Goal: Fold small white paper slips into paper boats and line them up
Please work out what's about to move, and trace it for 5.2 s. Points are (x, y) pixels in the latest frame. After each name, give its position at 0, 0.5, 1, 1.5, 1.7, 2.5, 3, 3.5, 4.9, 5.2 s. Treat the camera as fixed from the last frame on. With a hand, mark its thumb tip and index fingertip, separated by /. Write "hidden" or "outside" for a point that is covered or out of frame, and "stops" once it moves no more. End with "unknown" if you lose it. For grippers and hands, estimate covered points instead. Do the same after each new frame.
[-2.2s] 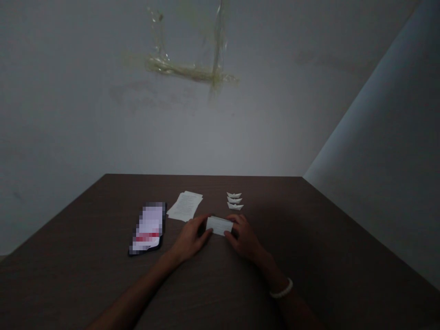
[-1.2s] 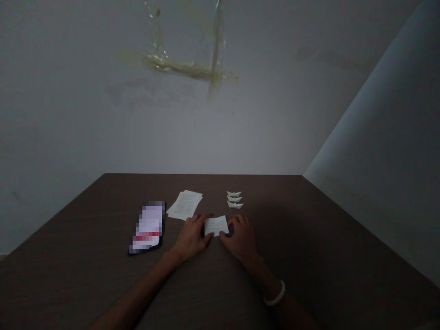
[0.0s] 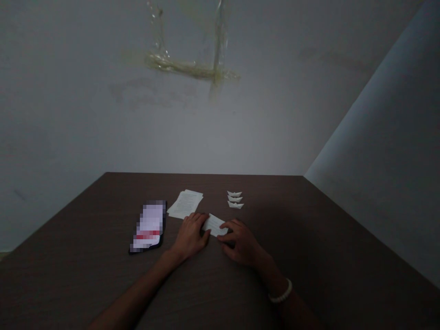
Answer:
small white paper slip: (215, 226) (215, 227) (215, 225) (216, 226) (216, 226) (218, 228) (221, 226) (219, 229) (220, 236) (220, 237)
left hand: (207, 231)/(210, 218) (201, 229)/(209, 218) (205, 228)/(209, 218) (205, 228)/(208, 218) (205, 228)/(208, 218) (210, 226)/(211, 218) (210, 236)/(215, 234) (216, 239)/(220, 239) (214, 236)/(215, 226) (215, 237)/(217, 225)
right hand: (223, 245)/(217, 241) (223, 242)/(221, 243) (223, 243)/(214, 238) (229, 243)/(226, 246) (229, 240)/(224, 242) (225, 228)/(223, 224) (231, 227)/(223, 228) (229, 235)/(223, 236) (225, 233)/(225, 223) (225, 233)/(226, 229)

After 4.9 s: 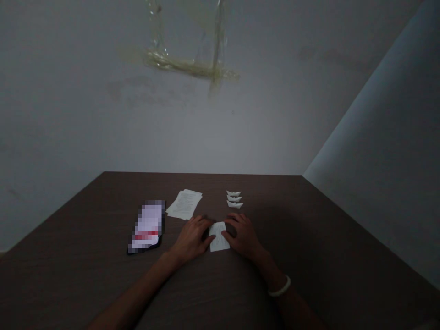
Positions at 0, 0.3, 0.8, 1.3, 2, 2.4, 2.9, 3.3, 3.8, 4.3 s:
left hand: (213, 236)/(214, 225) (214, 236)/(216, 224) (212, 236)/(217, 221) (209, 231)/(211, 231) (216, 245)/(220, 230) (217, 245)/(218, 236) (217, 244)/(219, 239) (218, 245)/(220, 240) (217, 244)/(220, 242) (218, 245)/(219, 246)
right hand: (224, 232)/(223, 222) (224, 232)/(225, 228) (225, 230)/(226, 225) (224, 229)/(224, 231) (229, 231)/(225, 231) (223, 230)/(222, 233) stops

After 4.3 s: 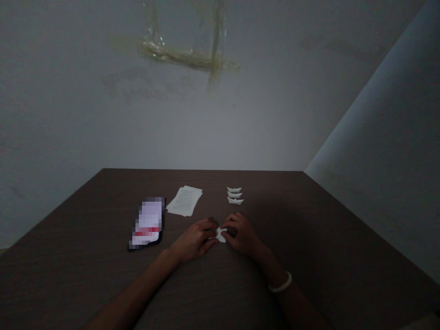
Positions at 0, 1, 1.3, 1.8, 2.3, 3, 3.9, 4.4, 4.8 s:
small white paper slip: (220, 236) (220, 235) (219, 235) (218, 235) (218, 235) (217, 235) (218, 224) (217, 226) (218, 230)
left hand: (218, 241)/(219, 242) (214, 235)/(221, 237) (215, 235)/(220, 239) (215, 233)/(219, 236) (215, 232)/(217, 232) (214, 231)/(216, 232) (214, 226)/(215, 227) (212, 221)/(213, 223) (214, 224)/(213, 229)
right hand: (223, 233)/(221, 230) (224, 230)/(220, 228) (222, 232)/(220, 229) (221, 233)/(219, 229) (220, 232)/(219, 229) (220, 233)/(219, 228) (224, 220)/(224, 224) (222, 225)/(221, 224) (222, 224)/(221, 227)

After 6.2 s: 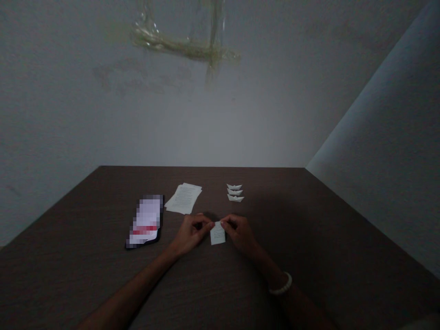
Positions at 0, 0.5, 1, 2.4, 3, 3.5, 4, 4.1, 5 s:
small white paper slip: (217, 233) (217, 235) (219, 234) (225, 229) stops
left hand: (214, 223)/(213, 230) (213, 225)/(210, 232) (214, 230)/(213, 234) (218, 238)/(221, 240) stops
right hand: (222, 222)/(219, 227) (221, 226)/(221, 228) (221, 223)/(220, 225) (227, 219)/(227, 220) (225, 220)/(226, 221) (227, 219)/(227, 220) (235, 218)/(233, 219) (235, 218)/(234, 219) (228, 224)/(224, 224)

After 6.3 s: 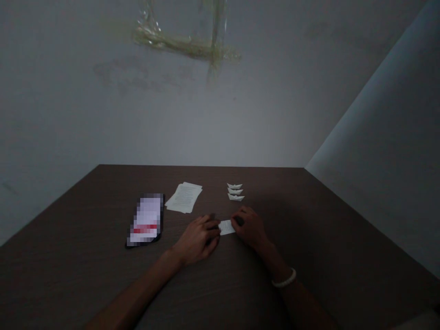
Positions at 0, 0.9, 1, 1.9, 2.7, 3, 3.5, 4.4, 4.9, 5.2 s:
small white paper slip: (226, 227) (227, 228) (227, 227) (218, 232) (217, 232) (218, 231) (217, 230) (217, 226) stops
left hand: (218, 239)/(222, 239) (218, 239)/(222, 239) (218, 238)/(222, 239) (219, 234)/(217, 225) (219, 233)/(217, 226) (219, 233)/(217, 227) (214, 227)/(214, 223) (215, 233)/(215, 228) (206, 229)/(215, 230) (211, 233)/(216, 234)
right hand: (234, 219)/(232, 220) (235, 218)/(234, 218) (236, 218)/(235, 218) (226, 232)/(224, 232) (225, 228)/(223, 230) (225, 229)/(221, 225) (225, 230)/(223, 230) (225, 224)/(224, 225) (224, 232)/(219, 232) (223, 230)/(221, 231)

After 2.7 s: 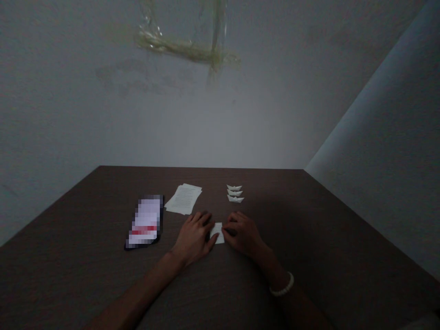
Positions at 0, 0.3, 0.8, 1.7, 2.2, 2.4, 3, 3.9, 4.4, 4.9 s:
small white paper slip: (217, 233) (218, 232) (217, 231) (216, 227) (217, 226) (217, 225) (217, 226) (218, 224) (218, 225) (217, 220)
left hand: (218, 234)/(216, 227) (218, 234)/(217, 228) (214, 228)/(214, 224) (215, 234)/(215, 230) (205, 230)/(215, 231) (211, 234)/(216, 235) (212, 240)/(219, 241) (212, 239)/(220, 239) (211, 231)/(221, 222) (210, 230)/(216, 226)
right hand: (225, 230)/(223, 231) (225, 230)/(221, 227) (225, 232)/(223, 231) (225, 225)/(224, 226) (224, 234)/(219, 234) (223, 232)/(221, 232) (226, 225)/(225, 226) (228, 218)/(226, 219) (222, 226)/(224, 221) (223, 224)/(224, 225)

